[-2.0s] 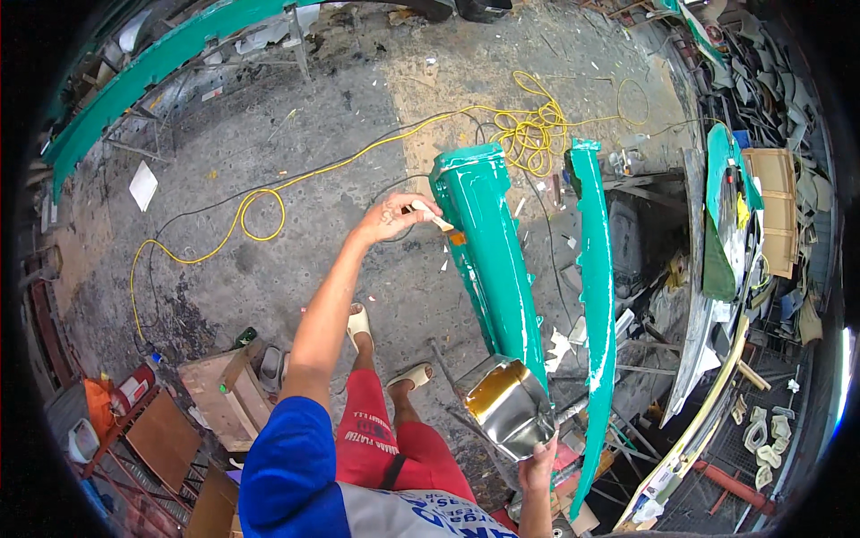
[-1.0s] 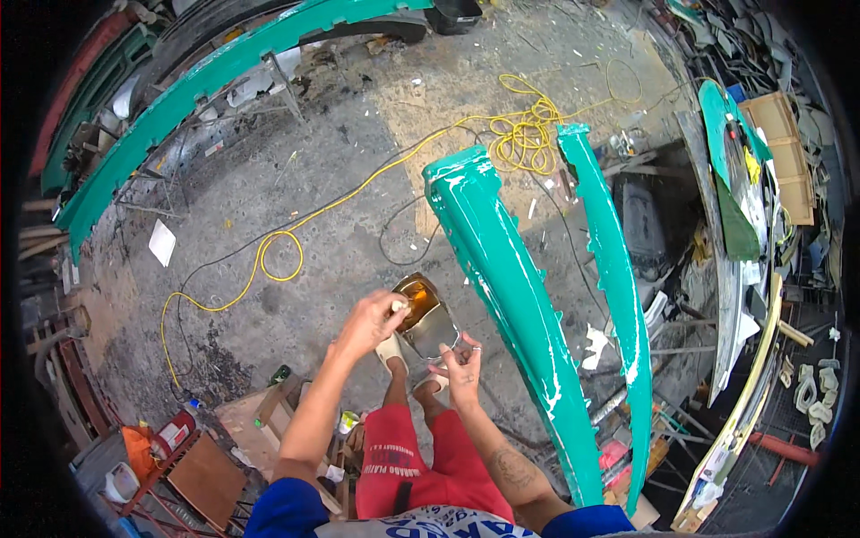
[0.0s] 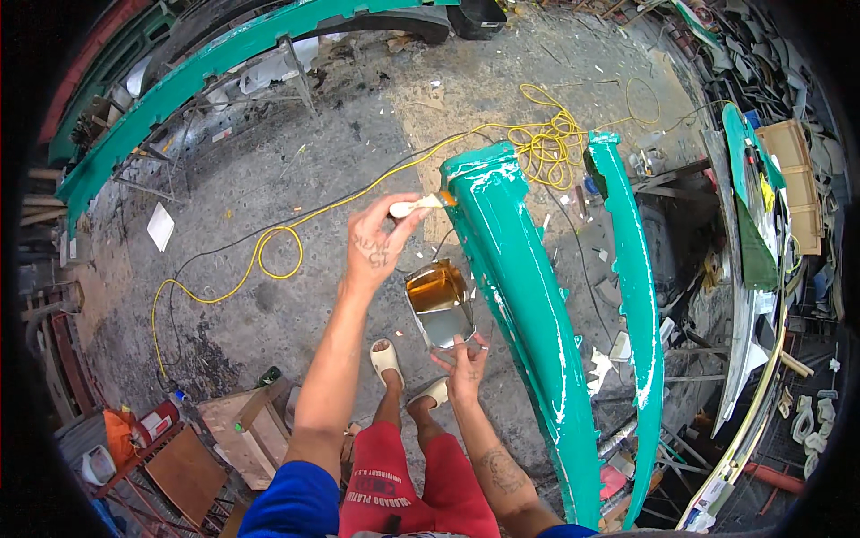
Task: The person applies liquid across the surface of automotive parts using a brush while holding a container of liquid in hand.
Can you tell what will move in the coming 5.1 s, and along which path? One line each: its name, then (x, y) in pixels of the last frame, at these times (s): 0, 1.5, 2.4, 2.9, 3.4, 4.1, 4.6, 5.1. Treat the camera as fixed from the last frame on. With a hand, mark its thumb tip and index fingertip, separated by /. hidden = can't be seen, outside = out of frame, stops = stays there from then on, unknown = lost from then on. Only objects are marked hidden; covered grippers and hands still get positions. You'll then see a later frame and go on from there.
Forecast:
white-handled paintbrush: (423, 203) (418, 200) (424, 203) (456, 174) (457, 162) (487, 263) (500, 338) (416, 328)
cut-open metal can: (441, 304) (429, 372) (425, 392) (433, 404) (430, 412) (430, 410) (442, 400) (439, 360)
left hand: (425, 214)/(416, 199) (415, 201)/(413, 198) (426, 209)/(415, 198) (451, 182)/(443, 169) (448, 159)/(445, 157) (468, 267)/(478, 257) (483, 356)/(503, 345) (408, 328)/(418, 323)
right hand: (456, 340)/(472, 333) (450, 405)/(469, 388) (451, 424)/(471, 403) (461, 434)/(477, 411) (458, 440)/(475, 416) (459, 438)/(476, 417) (458, 422)/(477, 404) (453, 400)/(474, 387)

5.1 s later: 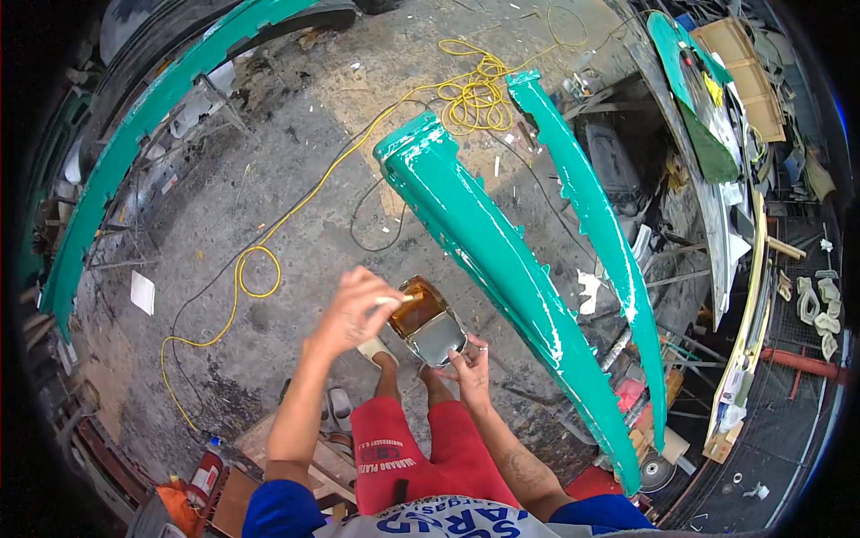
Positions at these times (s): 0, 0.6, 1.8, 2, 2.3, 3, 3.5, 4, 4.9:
white-handled paintbrush: (394, 300) (400, 203) (366, 197) (375, 187) (384, 203) (375, 181) (372, 177) (429, 255) (442, 255)
cut-open metal can: (427, 321) (425, 309) (426, 357) (428, 359) (434, 365) (448, 369) (456, 377) (462, 368) (454, 344)
left hand: (387, 301)/(395, 295) (390, 214)/(394, 207) (359, 224)/(357, 208) (370, 229)/(376, 203) (380, 237)/(386, 214) (371, 183)/(370, 177) (364, 179)/(364, 170) (425, 270)/(427, 253) (434, 284)/(448, 265)
right hand: (451, 354)/(467, 337) (447, 344)/(462, 329) (455, 385)/(468, 364) (456, 387)/(470, 366) (463, 391)/(475, 370) (479, 392)/(489, 368) (490, 397)/(498, 372) (493, 387)/(499, 363) (478, 366)/(488, 349)

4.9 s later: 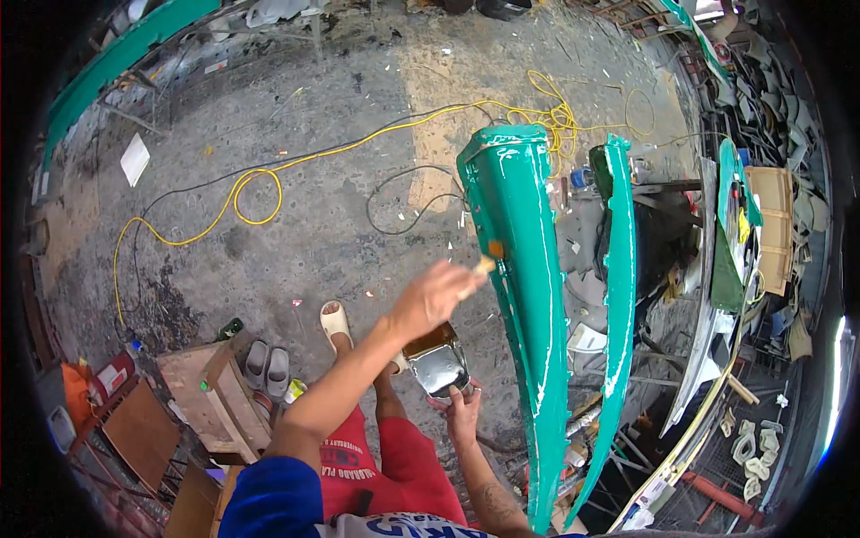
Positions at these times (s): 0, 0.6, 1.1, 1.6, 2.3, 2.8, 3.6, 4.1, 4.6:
white-handled paintbrush: (482, 268) (452, 176) (420, 288) (461, 250) (482, 311) (446, 194) (494, 337) (497, 297) (473, 233)
cut-open metal can: (435, 358) (425, 346) (431, 316) (441, 314) (428, 368) (426, 382) (431, 425) (429, 417) (420, 401)
left hand: (460, 292)/(484, 280) (439, 177)/(451, 173) (412, 301)/(424, 295) (441, 243)/(449, 242) (460, 318)/(476, 308) (432, 208)/(439, 195) (476, 342)/(484, 334) (479, 315)/(493, 310) (454, 237)/(463, 229)
right hand: (452, 389)/(466, 376) (441, 382)/(456, 371) (443, 356)/(459, 346) (453, 354)/(467, 347) (442, 406)/(457, 396) (442, 418)/(455, 407) (446, 456)/(463, 440) (442, 452)/(457, 438) (432, 437)/(446, 428)

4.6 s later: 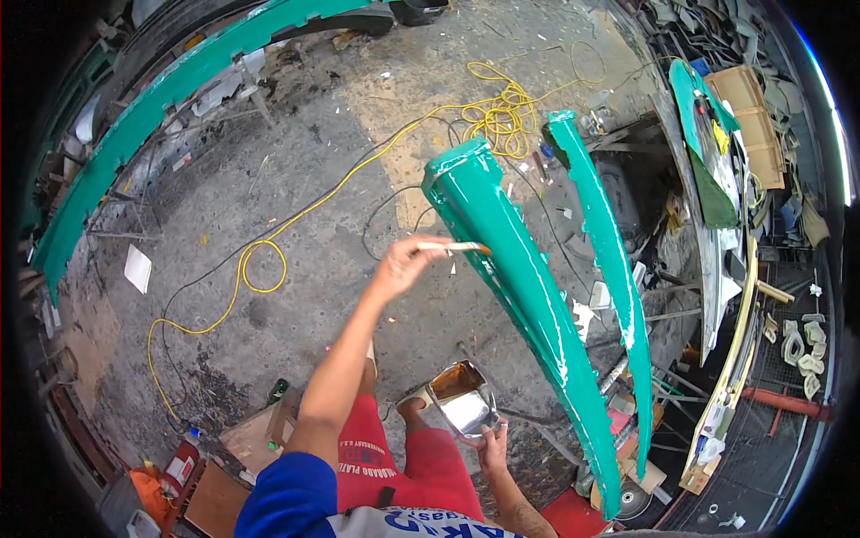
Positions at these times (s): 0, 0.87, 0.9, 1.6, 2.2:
white-handled paintbrush: (456, 246) (415, 226) (415, 221) (511, 280) (527, 352)
cut-open metal can: (462, 399) (467, 398) (469, 400) (475, 420) (526, 455)
left hand: (440, 254)/(447, 245) (413, 234)/(414, 226) (411, 224)/(412, 218) (508, 285)/(515, 279) (518, 366)/(530, 356)
right hand: (482, 428)/(492, 416) (489, 427)/(498, 411) (491, 427)/(500, 411) (496, 446)/(507, 431) (535, 487)/(546, 474)

